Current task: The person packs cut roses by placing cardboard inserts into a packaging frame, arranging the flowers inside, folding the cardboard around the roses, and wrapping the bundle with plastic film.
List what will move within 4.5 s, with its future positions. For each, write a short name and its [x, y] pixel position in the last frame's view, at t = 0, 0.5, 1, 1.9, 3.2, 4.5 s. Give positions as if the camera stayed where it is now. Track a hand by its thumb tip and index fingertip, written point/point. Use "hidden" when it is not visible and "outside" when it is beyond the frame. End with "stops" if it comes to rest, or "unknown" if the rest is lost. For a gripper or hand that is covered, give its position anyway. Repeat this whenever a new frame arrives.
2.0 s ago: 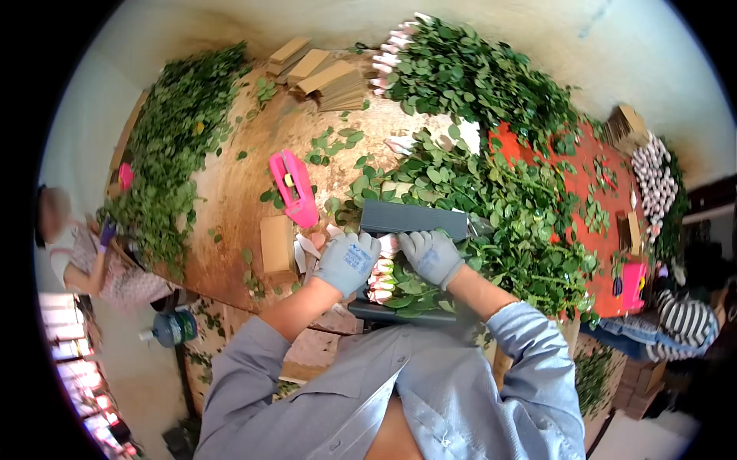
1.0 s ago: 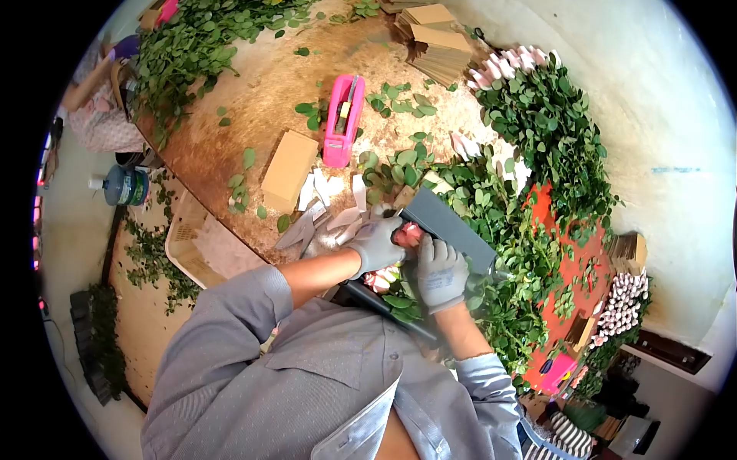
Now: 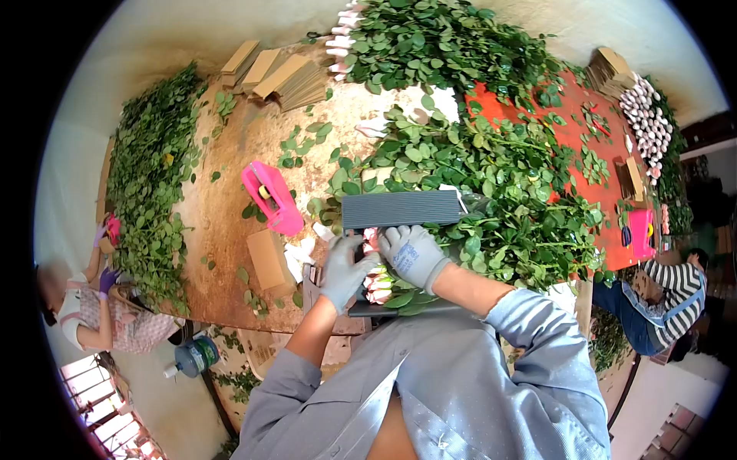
left hand: [375, 259]/[365, 243] [385, 277]/[393, 247] [380, 277]/[390, 248] [376, 274]/[389, 249] [342, 270]/[333, 256] [316, 257]/[304, 245]
right hand: [393, 252]/[389, 240] [393, 249]/[390, 239] [459, 244]/[459, 240] [421, 266]/[424, 256] [387, 269]/[380, 243] [388, 269]/[381, 241]

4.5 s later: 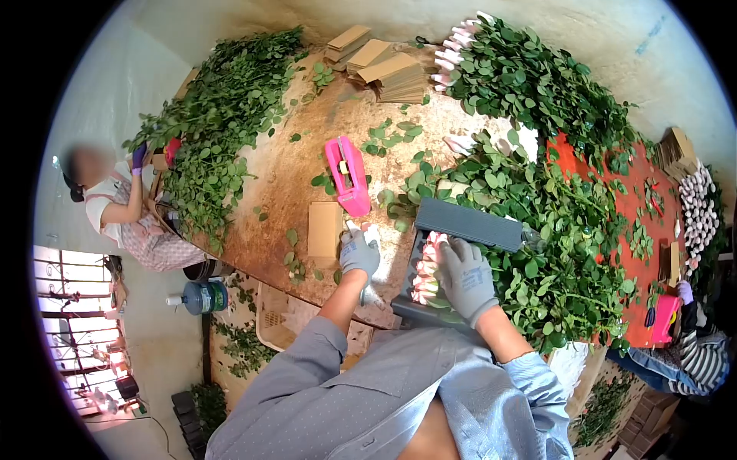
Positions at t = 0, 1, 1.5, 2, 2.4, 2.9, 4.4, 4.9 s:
dark gray corrugated wrapping sheet: [449, 282] [449, 282] [449, 282] [449, 282] [449, 282] [449, 282] [449, 282] [415, 325]
bunch of white foam bud sleeves: [362, 233] [365, 241] [385, 247] [380, 232] [353, 301] hidden hidden hidden
left hand: [372, 243]/[364, 228] [371, 250]/[366, 246] [383, 266]/[380, 256] [377, 239]/[382, 232] [349, 313]/[356, 289] [426, 329]/[431, 298] [405, 320]/[407, 293] [339, 243]/[307, 225]
right hand: [441, 273]/[445, 245] [442, 273]/[445, 246] [441, 273]/[442, 244] [443, 273]/[443, 244] [445, 277]/[438, 250] [443, 273]/[443, 267] [450, 281]/[436, 260] [430, 299]/[433, 276]

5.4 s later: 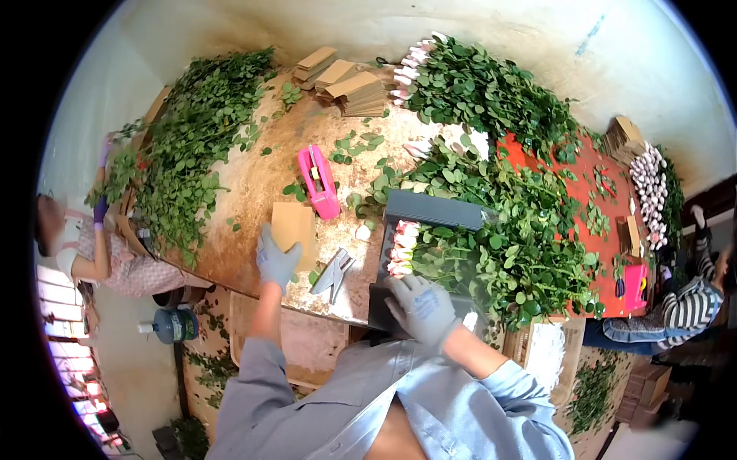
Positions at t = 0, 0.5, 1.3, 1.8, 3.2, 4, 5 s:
dark gray corrugated wrapping sheet: [417, 297] [416, 299] [427, 253] [428, 246] [424, 252] [430, 250] [430, 250]
brown cardboard insert: [290, 230] [297, 233] [297, 233] [297, 233] [373, 246] [408, 252] [408, 253]
left hand: [296, 245]/[262, 223] [354, 294]/[335, 262] [409, 285]/[412, 263] [410, 299]/[404, 272] [375, 245]/[369, 225] [375, 242]/[374, 244] [399, 289]/[409, 274]
right hand: [390, 300]/[391, 285] [420, 300]/[424, 279] [431, 230]/[437, 223] [415, 249]/[404, 226] [420, 242]/[413, 230] [413, 244]/[425, 258] [457, 170]/[457, 162]

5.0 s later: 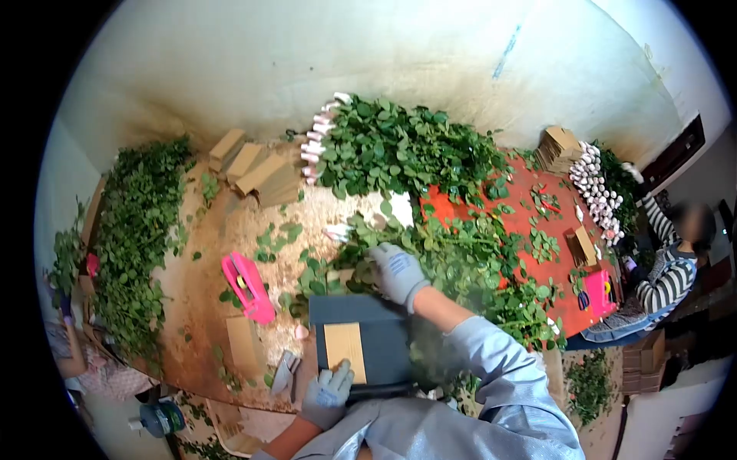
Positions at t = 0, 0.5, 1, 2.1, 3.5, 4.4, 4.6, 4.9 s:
pile of leafy roses with sleeved buds: [403, 149] [403, 149] [395, 153] [412, 212] [407, 206] stops
pink rose with leafy stem: hidden hidden hidden hidden [391, 202] [339, 375] [348, 364] [353, 381]
white foam bud sleeve: hidden hidden hidden hidden [327, 239] [311, 377] [327, 366] [330, 385]
left hand: [344, 389]/[349, 374] [350, 381]/[351, 367] [344, 355]/[346, 342] [346, 383]/[351, 370] [344, 394]/[349, 375] [346, 389]/[347, 377] [345, 391]/[345, 385] [326, 394]/[324, 382]
right hand: [371, 266]/[370, 257] [379, 155]/[382, 146] [367, 131]/[379, 104] [398, 288]/[395, 281] [482, 180]/[478, 151] [382, 386]/[367, 370] [348, 367]/[344, 355] [357, 381]/[350, 372]

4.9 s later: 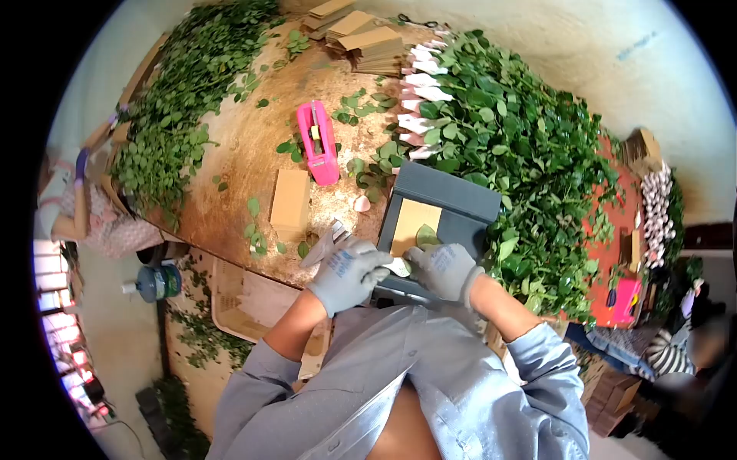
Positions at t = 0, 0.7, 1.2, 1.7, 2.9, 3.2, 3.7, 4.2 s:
pink rose with leafy stem: [419, 269] [418, 270] [421, 266] [439, 273] [446, 278] [425, 272] [424, 261] [440, 275]
left hand: [386, 275]/[389, 260] [288, 255]/[284, 253] [303, 328]/[297, 320] [368, 350]/[365, 347] [389, 338]/[390, 328] [371, 334]/[370, 332] [403, 289]/[409, 280] [406, 287]/[414, 281]
right hand: [420, 272]/[414, 260] [421, 271]/[413, 262] [421, 275]/[412, 264] [433, 279]/[415, 259] [436, 288]/[421, 264] [423, 276]/[409, 256] [419, 273]/[415, 264] [496, 164]/[490, 155]

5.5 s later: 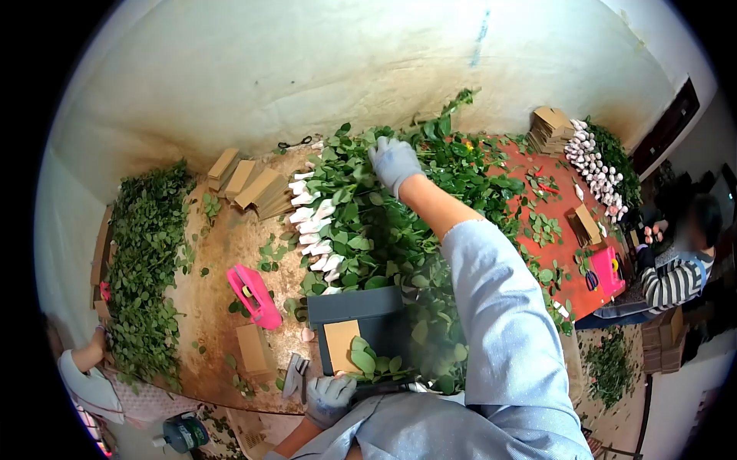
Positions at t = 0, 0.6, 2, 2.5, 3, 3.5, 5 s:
pink rose with leafy stem: hidden [374, 224] [367, 171] [402, 224] [370, 351] [360, 358] [354, 361]
right hand: [377, 163]/[378, 158] [376, 238]/[376, 233] [392, 175]/[371, 159] [449, 238]/[442, 226] [418, 372]/[409, 350] [359, 360]/[355, 350] [362, 367]/[355, 359]

